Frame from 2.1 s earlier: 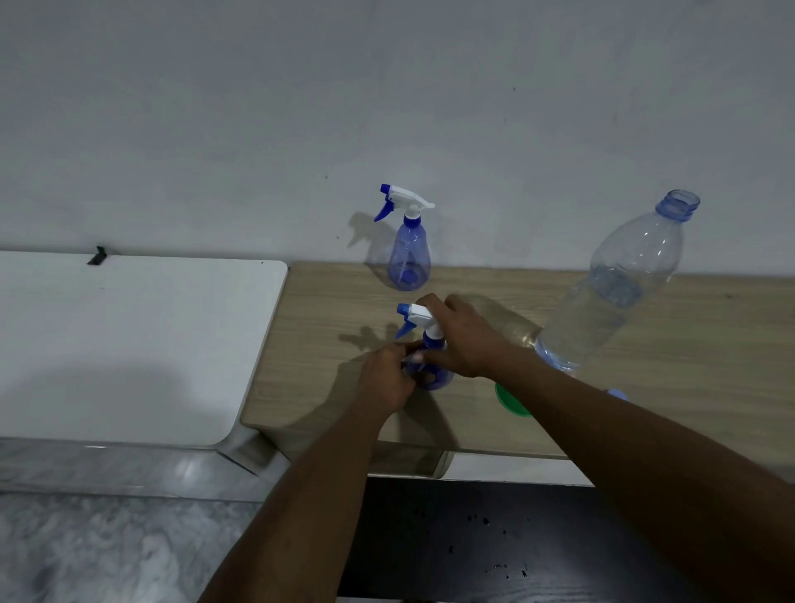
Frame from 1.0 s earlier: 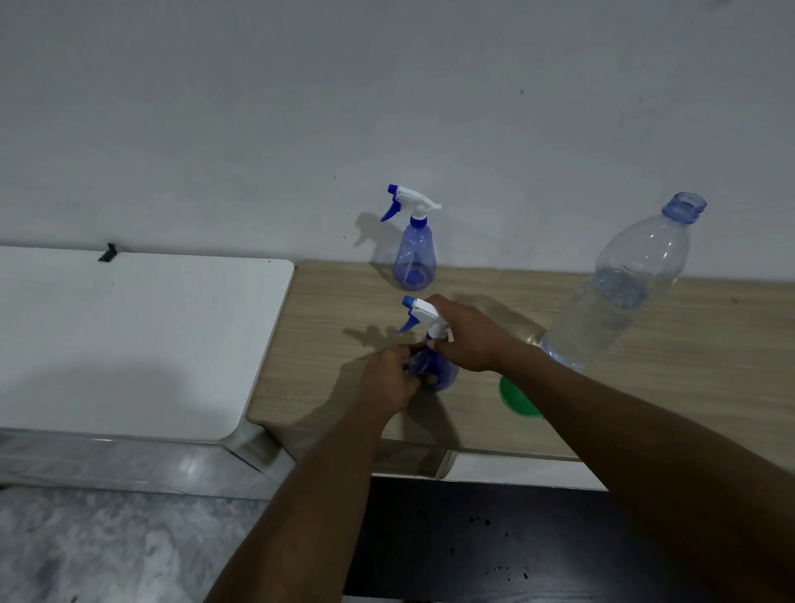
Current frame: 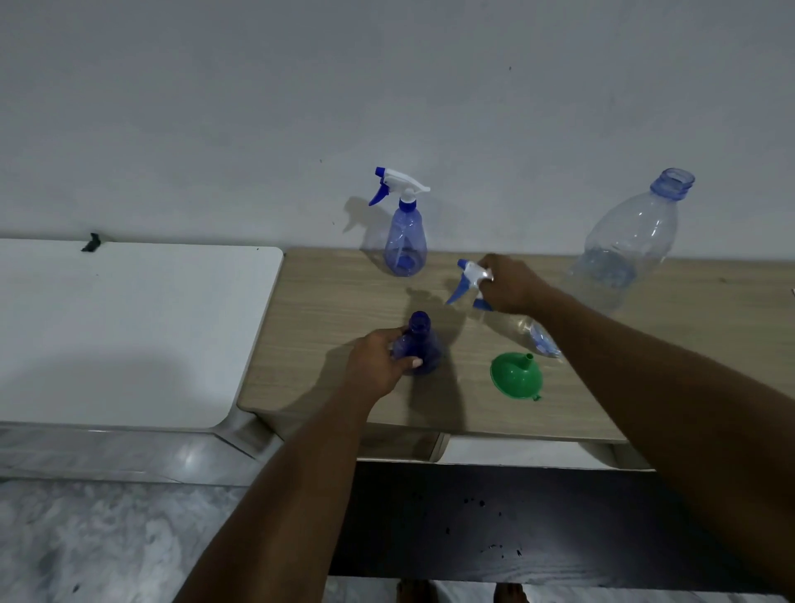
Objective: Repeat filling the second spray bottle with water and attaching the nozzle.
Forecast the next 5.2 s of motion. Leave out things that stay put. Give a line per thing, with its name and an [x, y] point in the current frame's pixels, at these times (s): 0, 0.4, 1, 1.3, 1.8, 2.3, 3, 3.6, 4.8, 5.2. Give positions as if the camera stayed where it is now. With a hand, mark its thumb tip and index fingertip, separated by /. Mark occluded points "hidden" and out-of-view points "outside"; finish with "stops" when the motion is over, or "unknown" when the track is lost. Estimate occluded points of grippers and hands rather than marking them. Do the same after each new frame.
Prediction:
white and blue spray nozzle: [475, 276] [463, 335] stops
green funnel: [517, 374] [517, 374] [517, 380] [465, 281] [416, 296] stops
clear plastic water bottle: [612, 261] [612, 261] [612, 261] [612, 261] [612, 261] [612, 261] [612, 261] [588, 262] [543, 315] [544, 317]
left hand: [420, 364]/[410, 329] [417, 367]/[411, 333] [418, 365]/[412, 332] [420, 365]/[409, 331] [420, 365]/[412, 333] [424, 364]/[417, 330] [429, 363]/[423, 332] [433, 366]/[427, 334] [419, 360]/[412, 328] [419, 360]/[409, 327]
right hand: [480, 278]/[481, 275] [480, 324]/[486, 314] [503, 382]/[507, 345] [451, 277]/[475, 264] [411, 320]/[437, 284] [432, 344]/[462, 281] [589, 283]/[638, 294] [557, 254]/[591, 247] [511, 325]/[509, 282] [516, 330]/[510, 289]

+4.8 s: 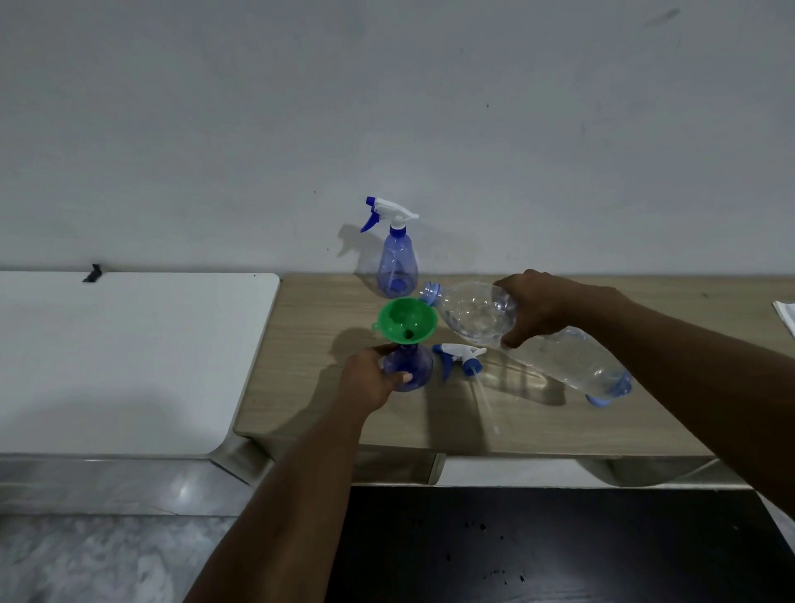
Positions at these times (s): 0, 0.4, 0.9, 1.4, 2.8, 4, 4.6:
clear plastic water bottle: [528, 333] [530, 336] [531, 336] [532, 334] [529, 319] [547, 276] [547, 276]
right hand: [499, 344]/[495, 303] [503, 348]/[497, 309] [509, 349]/[500, 311] [510, 346]/[505, 311] [506, 327]/[514, 295] [471, 347]/[497, 361] [398, 351]/[398, 289]

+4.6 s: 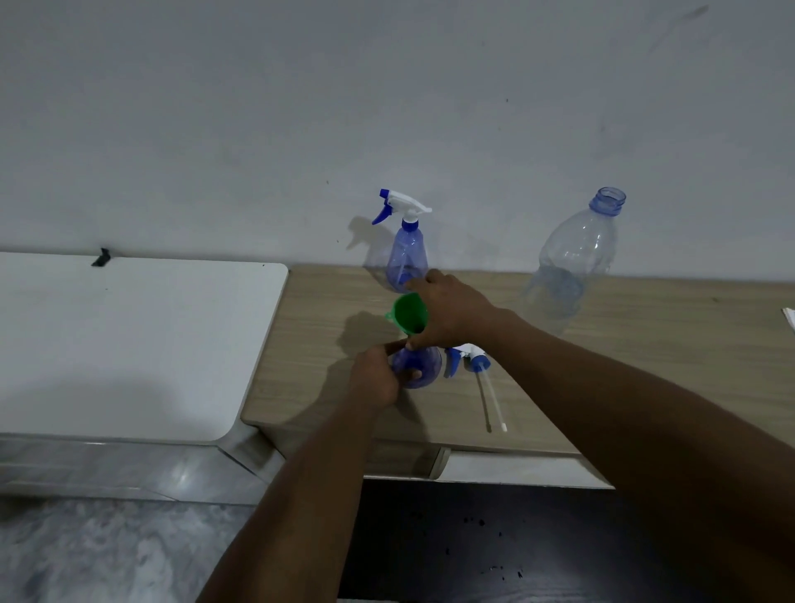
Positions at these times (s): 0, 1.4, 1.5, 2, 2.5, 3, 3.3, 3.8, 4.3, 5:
white and blue spray nozzle: [470, 354] [470, 354] [470, 354] [465, 345] [458, 342] [448, 234] [427, 231] [403, 308] stops
green funnel: [411, 313] [454, 391] [455, 394] [451, 402] stops
left hand: [422, 377]/[412, 347] [410, 374]/[400, 344] [410, 373]/[400, 345] [407, 373]/[401, 346] [410, 374]/[400, 343] [417, 369]/[408, 340] [421, 370]/[412, 337] [414, 371]/[407, 337] stops
right hand: [409, 345]/[410, 283] [438, 407]/[469, 381] [441, 413]/[470, 383] [470, 352]/[473, 339] [455, 347]/[467, 339] [443, 254]/[451, 222] [425, 248]/[431, 215] [409, 330]/[404, 300] stops

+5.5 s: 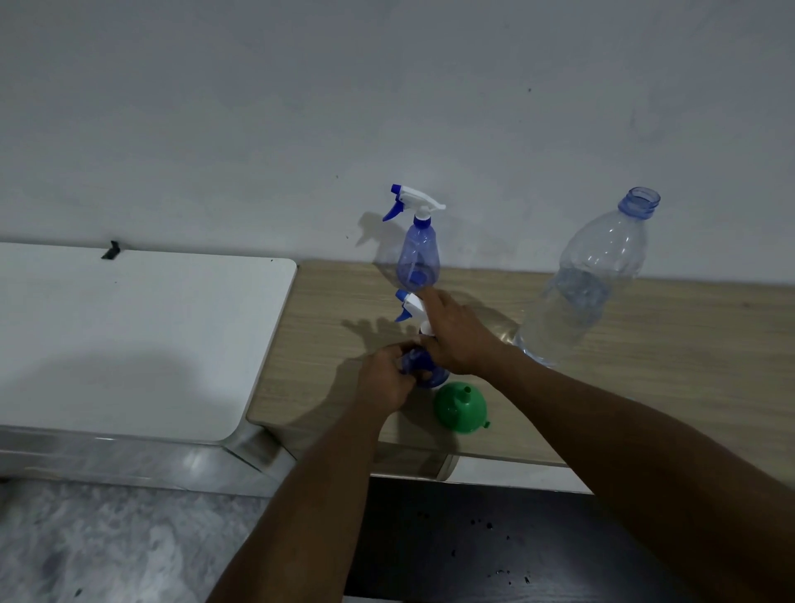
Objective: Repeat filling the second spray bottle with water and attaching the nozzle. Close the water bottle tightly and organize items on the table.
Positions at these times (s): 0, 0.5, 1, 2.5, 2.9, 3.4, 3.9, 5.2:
round blue spray bottle: [425, 368] [415, 378] [407, 435] [438, 318] [473, 278] [472, 275] [470, 271] [479, 273]
white and blue spray nozzle: [416, 310] [439, 295] [420, 349] [436, 236] [464, 218] [467, 232] [469, 223] [486, 226]
left hand: [420, 379]/[420, 347] [415, 373]/[407, 355] [404, 425]/[398, 420] [442, 328]/[427, 310] [474, 303]/[457, 272] [478, 309]/[461, 271] [471, 305]/[460, 271] [576, 374]/[555, 338]
right hand: [419, 337]/[417, 299] [426, 306]/[432, 307] [422, 332]/[404, 348] [429, 251]/[446, 252] [465, 231]/[470, 217] [482, 237]/[479, 232] [475, 238]/[480, 212] [640, 393]/[635, 380]

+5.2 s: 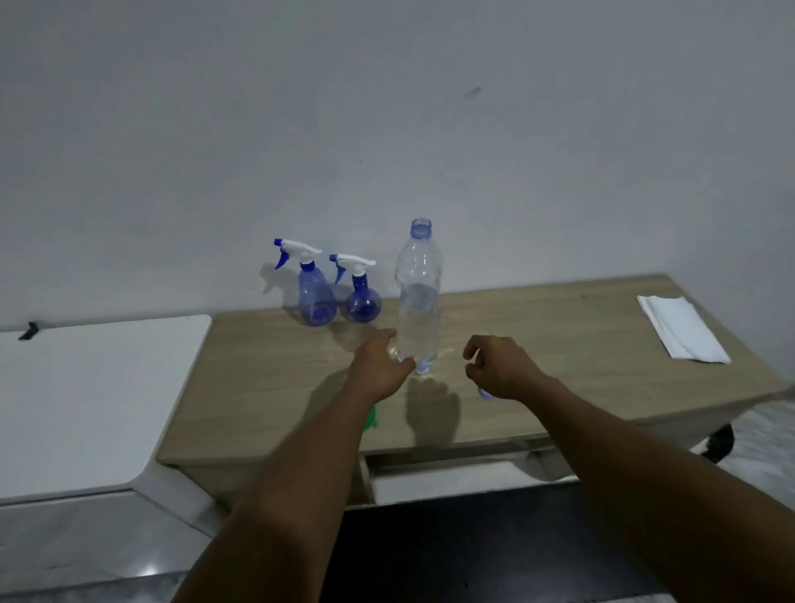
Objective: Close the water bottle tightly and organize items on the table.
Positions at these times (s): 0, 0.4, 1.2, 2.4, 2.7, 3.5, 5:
green funnel: [371, 416] [371, 416] [371, 416] [371, 416] [371, 416] [371, 416] [413, 308]
clear plastic water bottle: [420, 298] [420, 296] [426, 293] [429, 296] [430, 296] [430, 296] [455, 245]
light blue bottle cap: [486, 393] [485, 386] [447, 206] [431, 220] [431, 220] [436, 228] [467, 178]
left hand: [416, 361]/[402, 337] [438, 321]/[413, 300] [444, 315]/[413, 295] [440, 315]/[414, 301] [440, 317]/[415, 302] [441, 326]/[416, 304] [401, 289]/[407, 286]
right hand: [467, 368]/[466, 359] [484, 388]/[477, 376] [449, 199]/[443, 204] [415, 223]/[429, 218] [413, 223]/[427, 216] [409, 252]/[432, 238] [443, 191]/[463, 188]

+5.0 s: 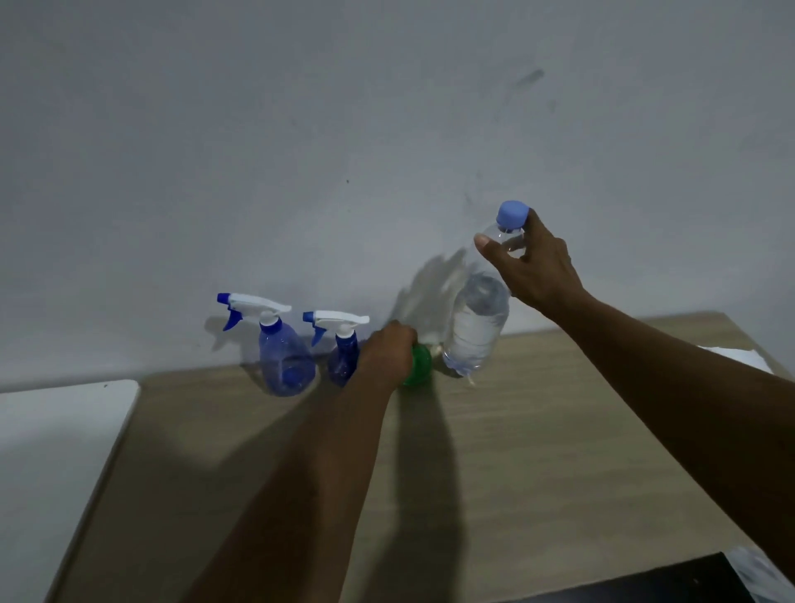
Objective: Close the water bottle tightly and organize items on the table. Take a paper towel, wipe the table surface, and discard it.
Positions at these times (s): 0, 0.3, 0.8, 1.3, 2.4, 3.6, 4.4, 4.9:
white paper towel sheet: [742, 358] [742, 358] [742, 358] [742, 358] [765, 391] outside outside outside
left hand: [404, 351]/[411, 344] [401, 350]/[408, 348] [445, 351]/[440, 351] [648, 406]/[638, 400] outside/[777, 420] [781, 447]/[762, 426] [777, 445]/[756, 418] outside/[772, 397]
right hand: [477, 234]/[501, 222] [467, 238]/[493, 218] [549, 278]/[557, 279] outside outside outside outside outside

